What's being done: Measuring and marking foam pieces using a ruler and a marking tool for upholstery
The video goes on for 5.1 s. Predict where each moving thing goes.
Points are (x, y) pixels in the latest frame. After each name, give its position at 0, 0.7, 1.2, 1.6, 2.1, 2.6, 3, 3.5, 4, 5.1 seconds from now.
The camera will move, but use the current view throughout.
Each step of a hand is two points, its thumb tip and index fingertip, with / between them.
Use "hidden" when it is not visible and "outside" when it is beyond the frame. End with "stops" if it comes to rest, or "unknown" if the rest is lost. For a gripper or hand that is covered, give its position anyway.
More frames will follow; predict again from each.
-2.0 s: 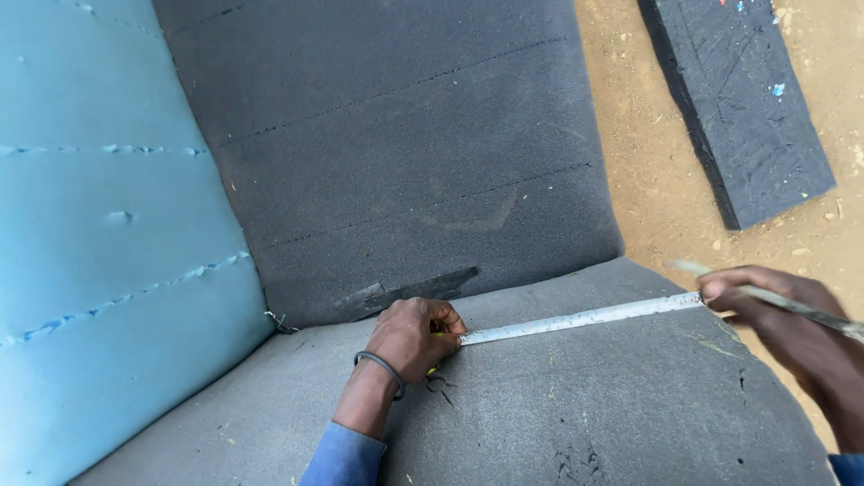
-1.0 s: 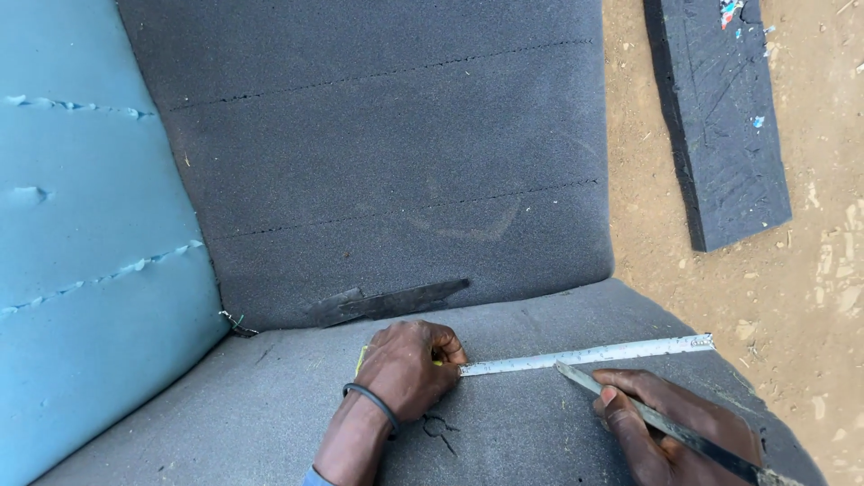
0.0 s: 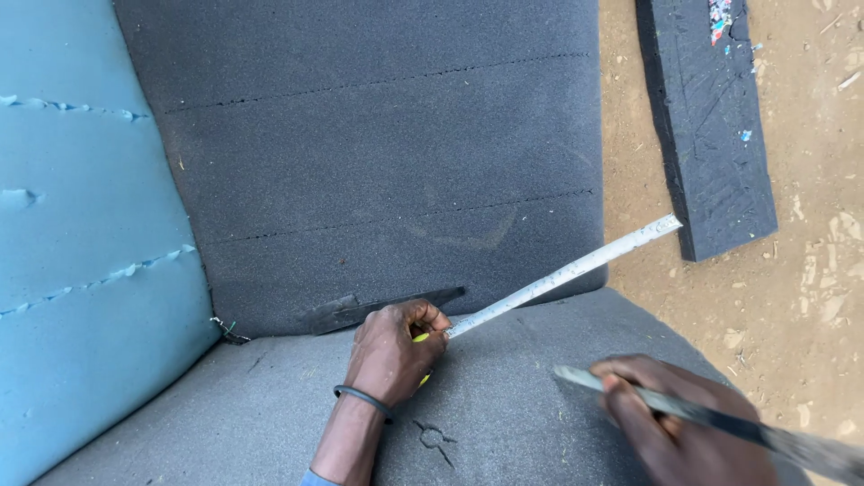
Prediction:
yellow tape measure: (537, 288) (493, 326) (414, 372) (409, 379) (408, 368) (405, 369) (411, 376) (415, 374) (398, 378) (385, 327)
long knife with wrapped handle: (729, 424) (699, 437) (692, 433) (701, 434) (683, 368) (685, 390) (747, 436) (642, 423) (434, 441) (453, 417)
left hand: (439, 338)/(446, 337) (392, 361)/(394, 366) (323, 387)/(324, 394) (318, 388)/(320, 392) (315, 384)/(319, 389) (319, 384)/(321, 389) (326, 386)/(326, 389) (318, 384)/(325, 384) (304, 387)/(312, 389) (297, 356)/(307, 362)
right hand: (614, 389)/(594, 378) (675, 400)/(662, 379) (667, 387)/(661, 365) (662, 389)/(661, 367) (589, 358)/(573, 367) (593, 369)/(574, 365) (710, 408)/(686, 409) (605, 390)/(606, 407) (405, 424)/(398, 390) (387, 389)/(380, 388)

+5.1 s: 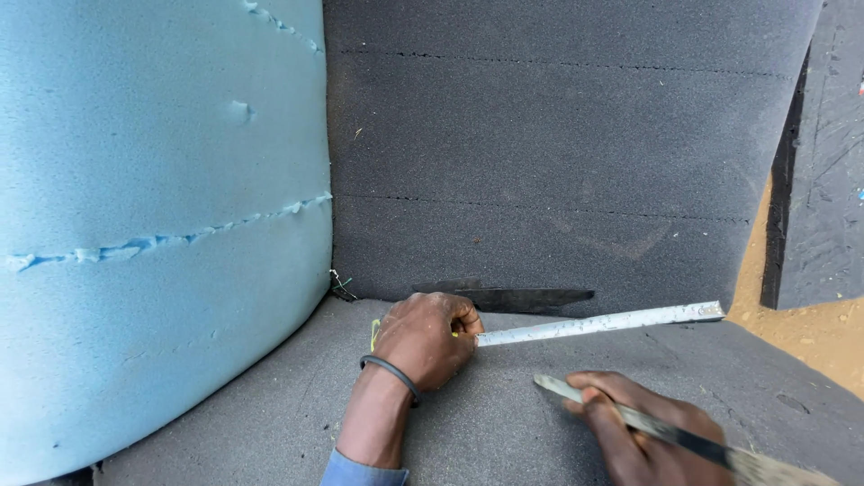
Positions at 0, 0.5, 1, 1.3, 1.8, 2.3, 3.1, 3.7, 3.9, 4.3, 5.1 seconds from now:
yellow tape measure: (570, 328) (568, 293) (568, 317) (435, 361) (418, 373) (413, 371) (409, 380) (368, 372) (362, 370) (360, 368) (408, 321)
long knife with wrapped handle: (682, 440) (673, 441) (674, 431) (692, 441) (680, 429) (665, 428) (566, 394) (478, 409) (449, 419) (429, 417) (474, 422)
left hand: (464, 338)/(473, 346) (462, 321)/(468, 323) (442, 336)/(448, 338) (339, 366)/(345, 371) (328, 364)/(337, 368) (321, 367)/(331, 368) (315, 363)/(333, 373) (317, 362)/(336, 370) (315, 361)/(337, 371) (316, 360)/(335, 369) (322, 333)/(331, 343)
right hand: (594, 394)/(568, 390) (592, 393)/(568, 388) (694, 451)/(669, 426) (686, 433)/(679, 400) (679, 431)/(669, 394) (663, 422)/(645, 384) (535, 382)/(537, 352) (418, 384)/(418, 364) (399, 387)/(402, 366) (348, 408)/(366, 388) unknown

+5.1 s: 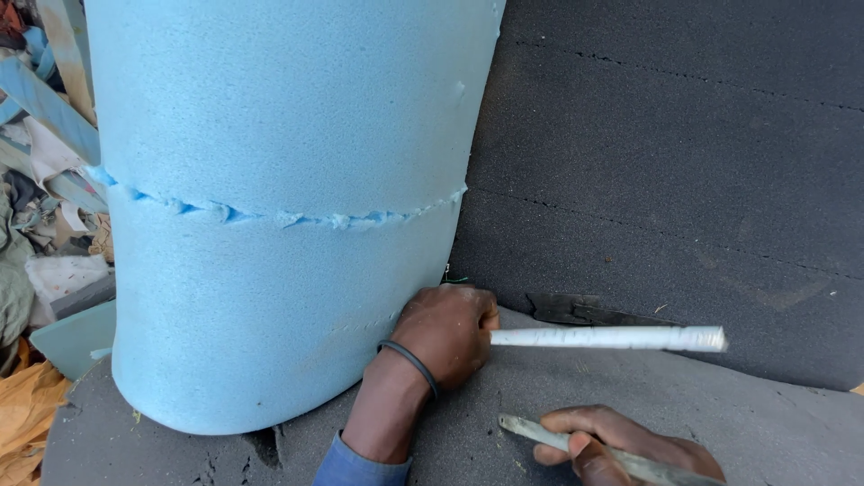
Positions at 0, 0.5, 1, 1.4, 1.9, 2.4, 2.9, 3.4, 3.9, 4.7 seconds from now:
yellow tape measure: (574, 337) (585, 317) (589, 312) (573, 317) (632, 332) (726, 360) (694, 358) (687, 360) (720, 379) (752, 335)
long knife with wrapped handle: (644, 458) (666, 466) outside outside outside outside outside outside outside outside
left hand: (474, 331)/(485, 344) (480, 325)/(489, 333) (488, 318)/(495, 331) (495, 336)/(497, 338) (548, 350)/(546, 357) (627, 351)/(632, 357) (604, 342)/(610, 353) (597, 347)/(605, 358) (634, 363)/(631, 370) (676, 360)/(669, 371)

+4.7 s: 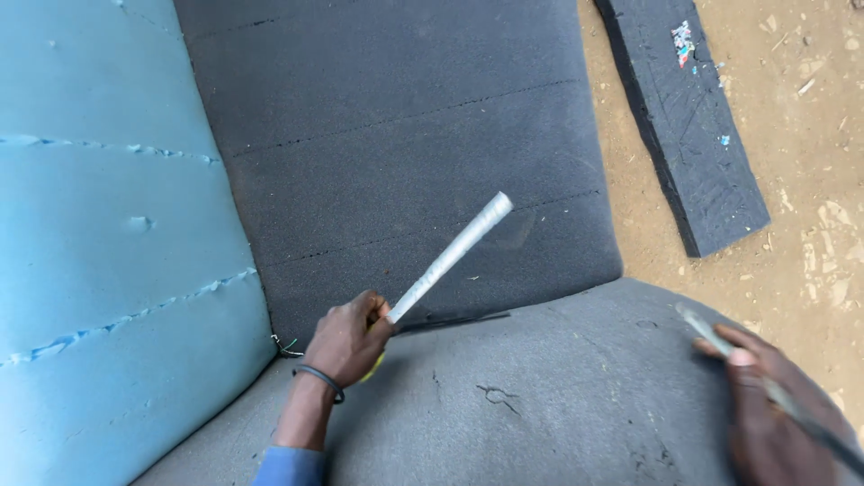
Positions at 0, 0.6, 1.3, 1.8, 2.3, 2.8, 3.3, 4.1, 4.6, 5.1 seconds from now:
yellow tape measure: (432, 275) (542, 301) (551, 376) (509, 281) (516, 274) (519, 273) (518, 274) (518, 275) (519, 273) (532, 274)
long knife with wrapped handle: (783, 398) (748, 431) (776, 365) (616, 241) (609, 236) (615, 236) (633, 244) (716, 278) (716, 287) (787, 363)
left hand: (387, 319)/(387, 329) (529, 358)/(534, 378) (558, 371)/(554, 368) (512, 285)/(507, 285) (517, 280)/(520, 283) (517, 279)/(521, 281) (518, 279)/(521, 281) (517, 281)/(522, 291) (518, 281)/(524, 290) (537, 276)/(535, 280)
right hand: (737, 346)/(710, 326) (698, 354)/(685, 317) (681, 318)/(660, 301) (580, 263)/(570, 271) (576, 267)/(569, 279) (579, 272)/(573, 286) (589, 277)/(582, 289) (630, 290)/(609, 299) (638, 306)/(618, 324) (664, 334)/(640, 334)

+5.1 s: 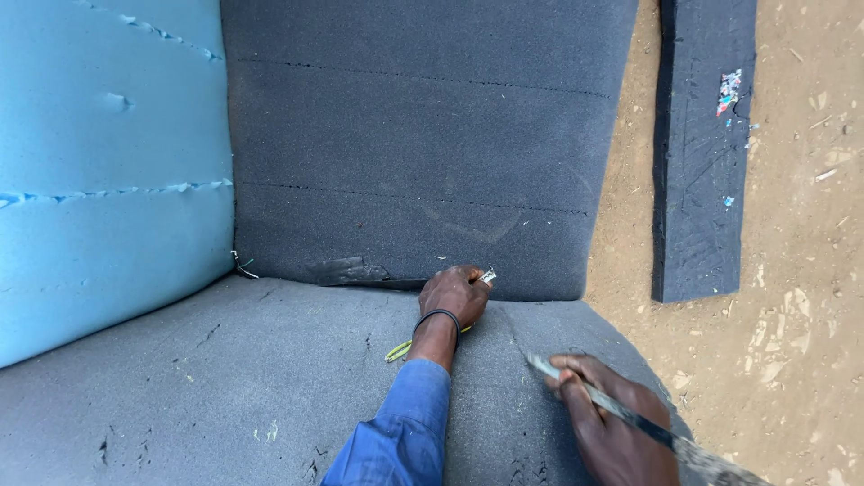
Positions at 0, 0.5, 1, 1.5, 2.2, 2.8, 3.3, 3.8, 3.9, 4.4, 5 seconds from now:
yellow tape measure: (485, 278) (497, 352) (484, 399) (484, 395) (487, 396) (489, 391) (484, 392) (487, 397) stops
long knife with wrapped handle: (655, 432) (669, 464) (653, 464) outside outside outside outside outside outside outside outside
left hand: (487, 282)/(486, 284) (491, 362)/(492, 362) (481, 411)/(484, 394) (481, 413)/(484, 395) (480, 412)/(481, 400) (482, 406)/(482, 387) (479, 410)/(480, 394) (481, 415)/(481, 404) (481, 417)/(482, 406) (482, 421)/(482, 412) (487, 414)/(489, 399)
right hand: (567, 375)/(549, 366) (568, 394)/(550, 378) (565, 413)/(543, 395) (567, 448)/(545, 419) outside/(557, 449) outside outside/(561, 485) outside (566, 472)/(561, 436) outside outside/(562, 462)

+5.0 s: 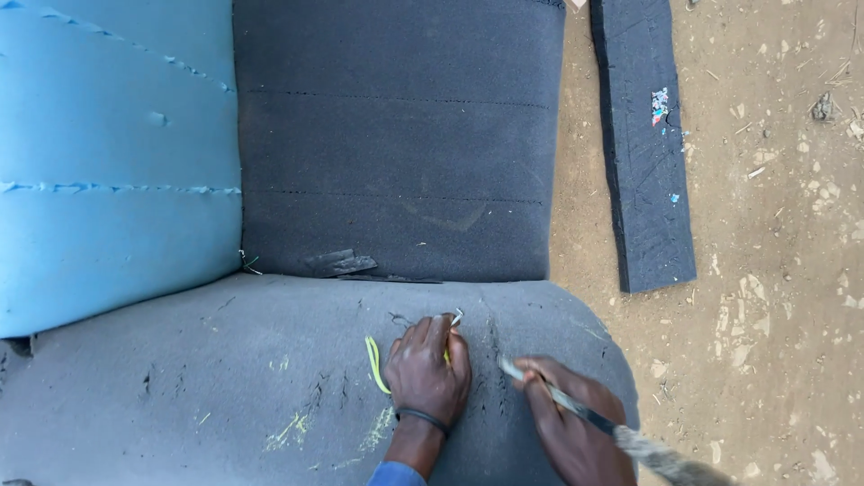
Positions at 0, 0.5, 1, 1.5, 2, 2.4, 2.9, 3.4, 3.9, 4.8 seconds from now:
yellow tape measure: (454, 325) (455, 320) (456, 324) (457, 325) (456, 322) (454, 325) (397, 393) (238, 417) (248, 403) (325, 312)
long knife with wrapped handle: (621, 436) (552, 302) (593, 410) (556, 465) outside outside outside outside (384, 478) (479, 392)
left hand: (453, 334)/(454, 324) (454, 330)/(455, 320) (456, 332)/(457, 324) (457, 335)/(459, 325) (455, 335)/(456, 329) (451, 335)/(452, 335) (404, 382)/(409, 378) (246, 399)/(248, 396) (271, 387)/(274, 386) (306, 319)/(306, 316)
right hand: (527, 373)/(511, 363) (505, 298)/(508, 297) (529, 357)/(513, 348) (532, 438)/(523, 401) (526, 485)/(515, 452) outside outside/(533, 459) outside/(465, 483) (357, 411)/(366, 363) (445, 318)/(439, 313)

